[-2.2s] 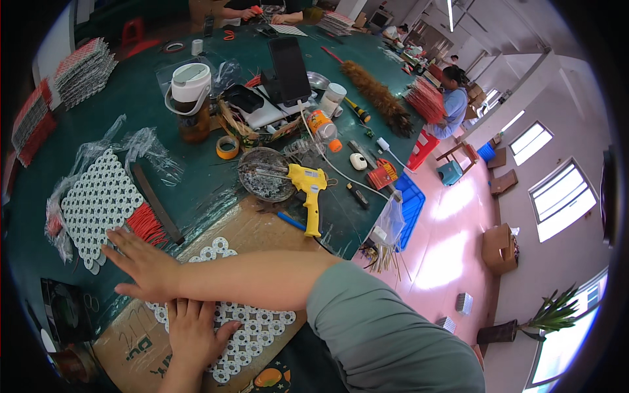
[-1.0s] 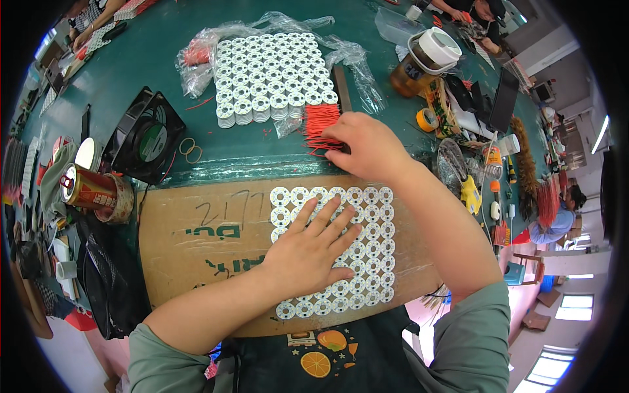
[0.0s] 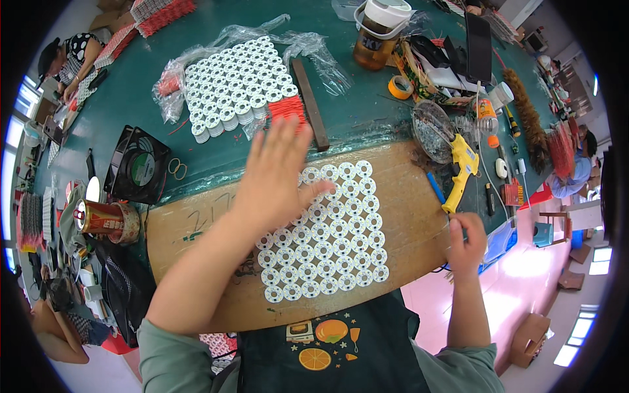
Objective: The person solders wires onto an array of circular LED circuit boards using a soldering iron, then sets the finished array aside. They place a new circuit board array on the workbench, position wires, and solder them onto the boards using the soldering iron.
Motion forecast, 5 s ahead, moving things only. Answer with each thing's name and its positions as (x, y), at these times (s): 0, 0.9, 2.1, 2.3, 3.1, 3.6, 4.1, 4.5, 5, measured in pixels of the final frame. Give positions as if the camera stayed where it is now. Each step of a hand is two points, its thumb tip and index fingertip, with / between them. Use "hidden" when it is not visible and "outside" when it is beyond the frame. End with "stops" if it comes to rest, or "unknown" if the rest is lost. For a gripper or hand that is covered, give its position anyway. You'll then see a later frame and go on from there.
yellow soldering gun: (463, 160) (463, 160) (463, 160) (463, 160) (463, 160) (463, 160) (465, 157) (482, 172) (451, 178)
left hand: (327, 189)/(307, 131) (291, 144)/(264, 102) (286, 142)/(285, 125) (286, 132)/(284, 121) (281, 135)/(274, 117) (279, 131)/(278, 122) (275, 133)/(276, 131) (282, 129)/(277, 126) (271, 146)/(271, 142)
right hand: (452, 219)/(452, 216) (312, 147)/(328, 123) (311, 151)/(326, 122) (342, 167)/(357, 131) (479, 199)/(481, 187) (469, 182)/(463, 185) (469, 173)/(460, 177) (484, 198)/(466, 189) (453, 205)/(434, 199)

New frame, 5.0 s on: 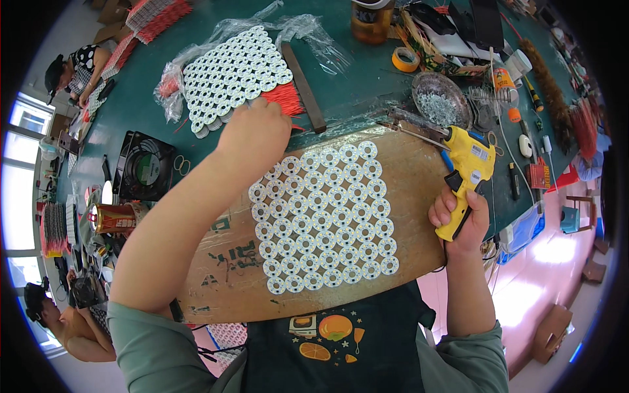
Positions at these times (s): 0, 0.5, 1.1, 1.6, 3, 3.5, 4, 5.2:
yellow soldering gun: (469, 159) (467, 158) (473, 158) (425, 105) (349, 187) (335, 202) stops
small bunch of red wires: hidden (284, 95) (319, 125) (385, 217) (260, 183) stops
left hand: (273, 133)/(273, 129) (266, 129)/(261, 130) (305, 133)/(299, 136) (376, 225)/(370, 222) (253, 191)/(253, 182) stops
right hand: (474, 191)/(453, 183) (470, 190)/(452, 174) (458, 193)/(452, 175) (412, 148)/(404, 133) (370, 241)/(361, 199) (343, 254)/(348, 209) (346, 246)/(351, 215) (345, 245)/(348, 205)

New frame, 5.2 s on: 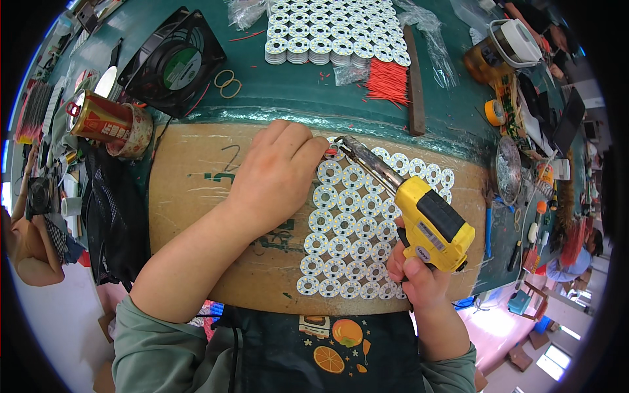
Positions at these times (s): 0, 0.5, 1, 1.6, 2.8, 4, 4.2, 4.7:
yellow soldering gun: (428, 218) (427, 218) (425, 218) (438, 238) (430, 238) (432, 248) (420, 249) (418, 248)
small bunch of red wires: (330, 152) hidden hidden (336, 160) hidden (334, 176) (326, 178) (326, 178)
right hand: (401, 263)/(401, 218) (400, 261)/(402, 218) (401, 260)/(400, 227) (410, 291)/(404, 251) (394, 278)/(399, 246) (397, 293)/(402, 241) (388, 292)/(397, 242) (385, 290)/(391, 253)

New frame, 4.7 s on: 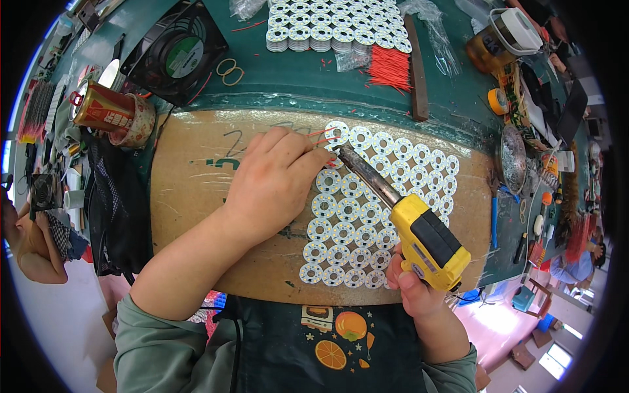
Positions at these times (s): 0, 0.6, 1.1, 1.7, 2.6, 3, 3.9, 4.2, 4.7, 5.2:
yellow soldering gun: (424, 236) (436, 236) (436, 246) (428, 245) (436, 243) (430, 259) (422, 261) (433, 268) (430, 270) (426, 270)
small bunch of red wires: (329, 163) (329, 164) (336, 170) (337, 172) (333, 169) (324, 184) (325, 187) (326, 188) (330, 195) (331, 194)
left hand: (310, 166)/(325, 156) (312, 166)/(324, 156) (315, 175)/(331, 165) (322, 173)/(328, 165) (321, 171)/(328, 162) (308, 187)/(317, 178) unknown
right hand: (390, 278)/(396, 241) (400, 283)/(402, 235) (404, 293)/(404, 240) (396, 285)/(396, 261) (404, 288)/(403, 240) (396, 303)/(400, 254) (385, 305)/(393, 264) (398, 306)/(397, 269) (392, 316)/(398, 273) (392, 311)/(396, 282)

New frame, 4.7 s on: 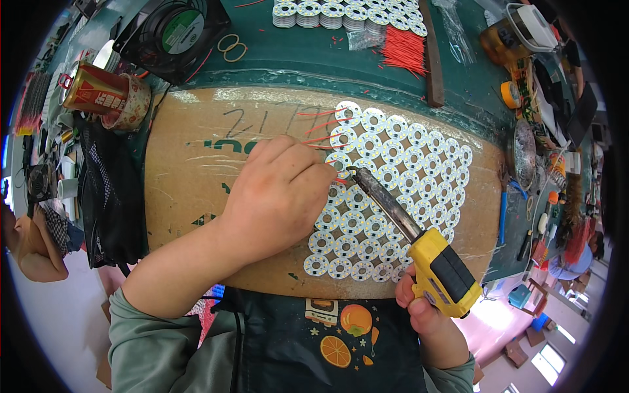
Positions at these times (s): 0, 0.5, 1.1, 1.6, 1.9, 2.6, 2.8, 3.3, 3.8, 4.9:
yellow soldering gun: (438, 264) (435, 264) (443, 274) (431, 278) (428, 277) (430, 277) (429, 277) (428, 278) (433, 277) (429, 243)
small bunch of red wires: (339, 181) (340, 180) (339, 190) (331, 193) (329, 193) (329, 191) (328, 192) (329, 191) (329, 190) (377, 297)
left hand: (318, 182)/(331, 174) (320, 181)/(332, 173) (314, 194)/(331, 179) (307, 200)/(322, 190) (309, 200)/(322, 191) (310, 199)/(321, 190) (308, 200)/(322, 193) (309, 201)/(320, 195) (312, 199)/(316, 200) (341, 299)/(368, 286)
right hand: (399, 311)/(405, 266) (399, 306)/(403, 275) (407, 317)/(409, 263) (395, 311)/(396, 298) (393, 309)/(396, 300) (390, 310)/(395, 303) (390, 310)/(395, 304) (389, 311)/(396, 306) (396, 310)/(398, 301) (379, 296)/(386, 273)

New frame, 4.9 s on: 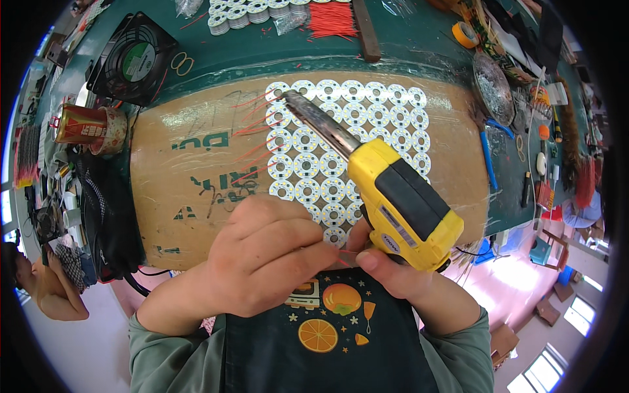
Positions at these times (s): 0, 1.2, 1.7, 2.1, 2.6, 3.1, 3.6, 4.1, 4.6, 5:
yellow soldering gun: (395, 195) (411, 214) (410, 258) (416, 251) (420, 252) (405, 227) (406, 247) (410, 240) (409, 241) (420, 251)
array of round white LED boards: (347, 159) (347, 159) (347, 159) (347, 159) (347, 159) (343, 153) (337, 146) stops
small bunch of red wires: (343, 257) (321, 215) (291, 181) (293, 178) (293, 178) (288, 174) (278, 172) stops
left hand: (309, 265)/(326, 245) (310, 223)/(313, 211) (274, 191)/(280, 180) (273, 191)/(283, 177) (275, 189)/(282, 177) (272, 182)/(276, 171) (265, 184)/(268, 174) stops
right hand: (353, 260)/(355, 234) (359, 258)/(360, 241) (376, 299)/(375, 266) (380, 289)/(392, 284) (381, 290)/(391, 284) (382, 295)/(362, 218) (370, 294)/(376, 278) (376, 285)/(380, 274) (377, 284)/(380, 276) (385, 292)/(392, 282)

